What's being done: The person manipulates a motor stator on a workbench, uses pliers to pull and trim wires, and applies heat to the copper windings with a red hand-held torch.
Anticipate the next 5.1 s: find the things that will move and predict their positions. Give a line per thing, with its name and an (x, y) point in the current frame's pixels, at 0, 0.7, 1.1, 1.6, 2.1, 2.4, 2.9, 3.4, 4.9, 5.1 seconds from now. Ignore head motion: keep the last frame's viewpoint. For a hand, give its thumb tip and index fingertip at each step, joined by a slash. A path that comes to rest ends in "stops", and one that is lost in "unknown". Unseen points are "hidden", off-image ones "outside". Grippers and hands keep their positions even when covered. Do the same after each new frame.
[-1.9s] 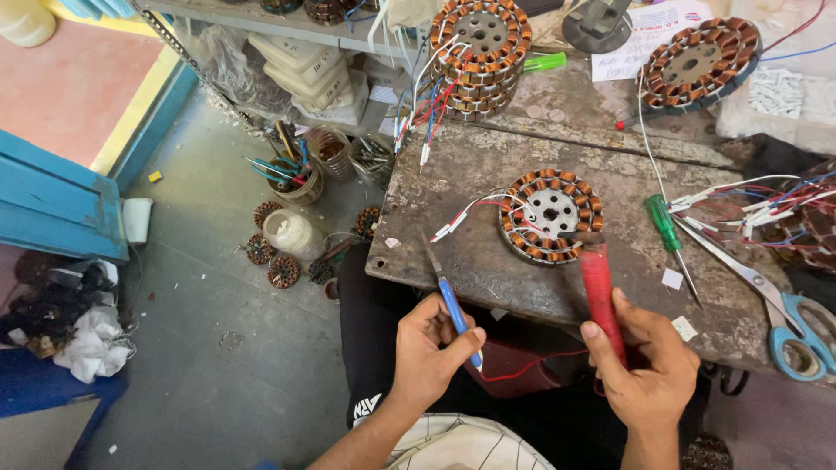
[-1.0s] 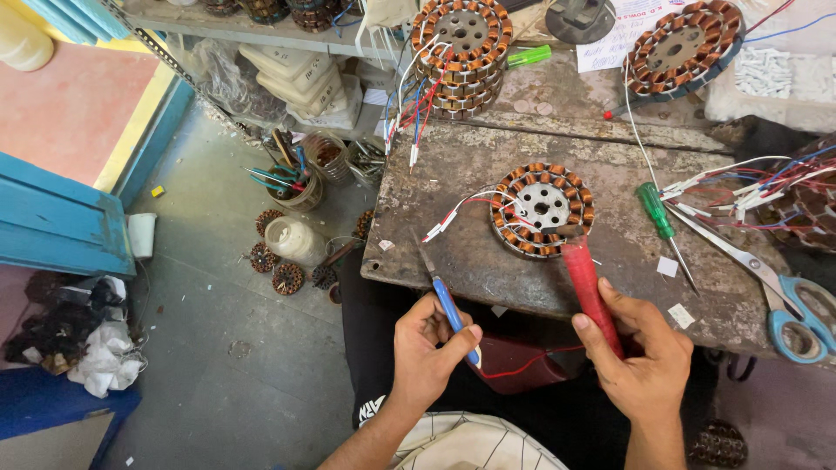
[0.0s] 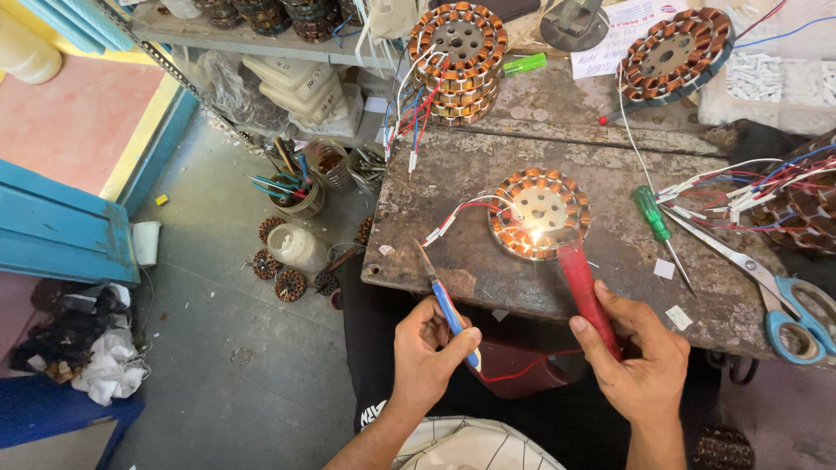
blue and red handled pliers: (443, 298) (442, 296) (442, 297) (441, 296) (441, 297) (439, 297) (458, 333) (619, 306) (626, 264) (622, 264)
red hand-held torch: (583, 292) (587, 293) (585, 294) (584, 293) (584, 293) (611, 291) (664, 348) (682, 330) (707, 286) (702, 285)
copper-wound stator with silver core: (538, 213) (538, 213) (538, 213) (538, 213) (538, 213) (538, 213) (538, 213) (538, 213) (486, 66) (463, 22)
left hand: (475, 333)/(463, 329) (475, 332)/(461, 329) (475, 333)/(463, 329) (475, 332)/(463, 328) (475, 333)/(463, 329) (469, 334)/(464, 325) (504, 388)/(486, 366) (628, 371)/(615, 346) (520, 142)/outside (496, 68)/outside
right hand: (579, 319)/(602, 288) (583, 318)/(608, 288) (581, 319)/(604, 286) (580, 318)/(602, 285) (581, 318)/(604, 287) (597, 317)/(635, 281) (603, 368)/(606, 363) (615, 346)/(630, 339) (615, 304)/(628, 292) (614, 303)/(624, 291)

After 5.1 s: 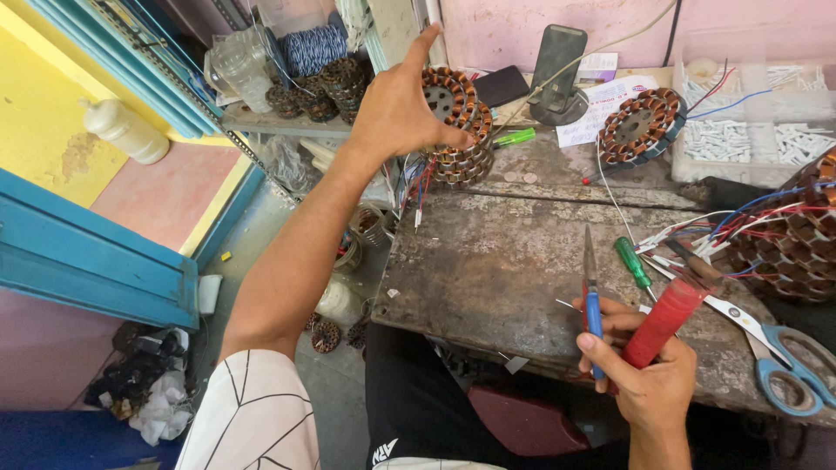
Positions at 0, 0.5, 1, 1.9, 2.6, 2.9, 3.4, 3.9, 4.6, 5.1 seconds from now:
blue and red handled pliers: (592, 303) (591, 298) (592, 296) (608, 301) (609, 296) (598, 295) (566, 323) (447, 362) (441, 368) (437, 354)
red hand-held torch: (664, 322) (663, 319) (659, 315) (659, 309) (674, 309) (662, 311) (630, 334) (496, 367) (441, 285) (455, 286)
copper-wound stator with dark core: (827, 179) (827, 179) (827, 179) outside (525, 231) (539, 265) stops
left hand: (467, 143)/(431, 24) (481, 139)/(449, 30) (528, 115)/(515, 1) outside (526, 291)/(547, 164) (520, 318)/(566, 209) (489, 353)/(472, 335) (462, 388)/(464, 379) (453, 386)/(465, 386) (449, 373)/(457, 374)
right hand: (586, 339)/(595, 329) (586, 337)/(597, 327) (587, 333)/(598, 326) (598, 329)/(606, 322) (599, 324)/(608, 316) (588, 327)/(599, 320) (577, 363)/(573, 345) (475, 393)/(473, 388) (426, 311)/(426, 283) (432, 312)/(431, 285)

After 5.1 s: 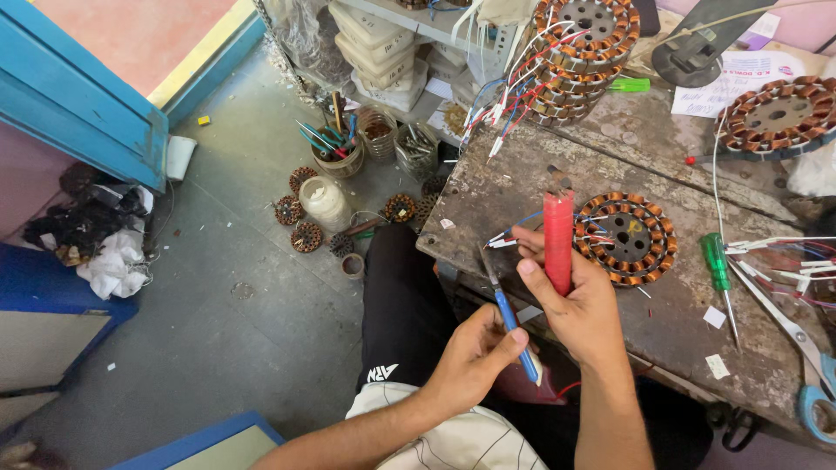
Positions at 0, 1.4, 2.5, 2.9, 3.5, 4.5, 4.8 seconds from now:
red hand-held torch: (558, 243) (666, 280) stops
left hand: (521, 333)/(521, 334) (520, 315)/(517, 322) stops
right hand: (523, 264)/(522, 233) (655, 308)/(680, 273) stops

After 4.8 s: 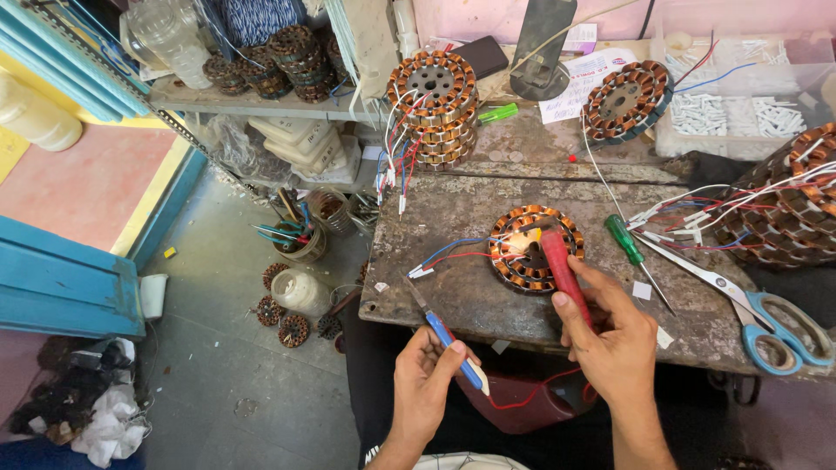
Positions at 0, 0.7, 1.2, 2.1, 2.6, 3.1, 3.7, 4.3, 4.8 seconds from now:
red hand-held torch: (562, 272) (565, 273) (569, 289) stops
right hand: (556, 297)/(572, 262) (559, 298)/(575, 263) (567, 317)/(582, 280) (565, 322)/(578, 285) stops

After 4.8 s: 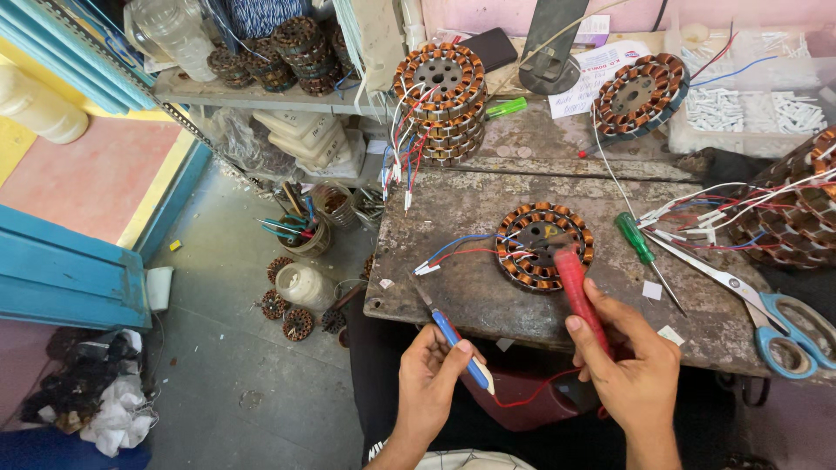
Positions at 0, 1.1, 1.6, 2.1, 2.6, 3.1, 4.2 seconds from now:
red hand-held torch: (575, 292) (573, 292) (592, 305) (585, 303) stops
right hand: (574, 322)/(589, 286) (571, 320)/(586, 285) (589, 336)/(605, 302) (582, 333)/(598, 299) stops

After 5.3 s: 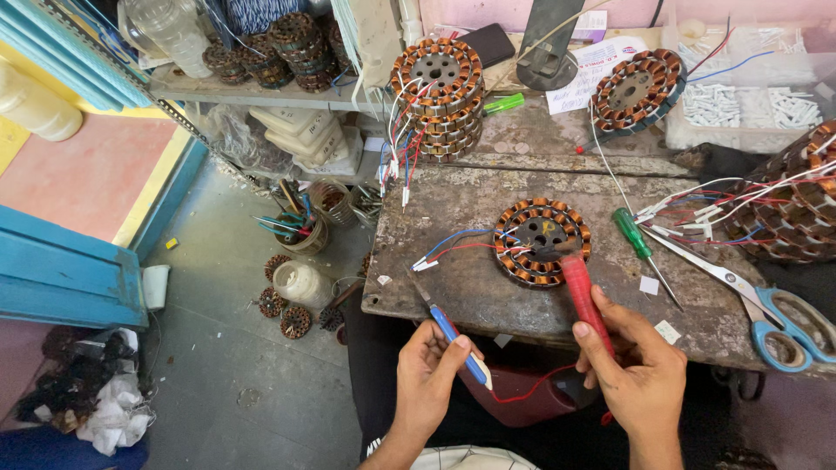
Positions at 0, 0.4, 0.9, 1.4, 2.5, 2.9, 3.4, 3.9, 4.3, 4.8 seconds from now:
red hand-held torch: (583, 298) (582, 297) (593, 297) (587, 297) (572, 290) stops
right hand: (580, 326)/(593, 293) (579, 325)/(595, 291) (587, 325)/(606, 290) (583, 326)/(600, 291) (565, 316)/(584, 280) stops

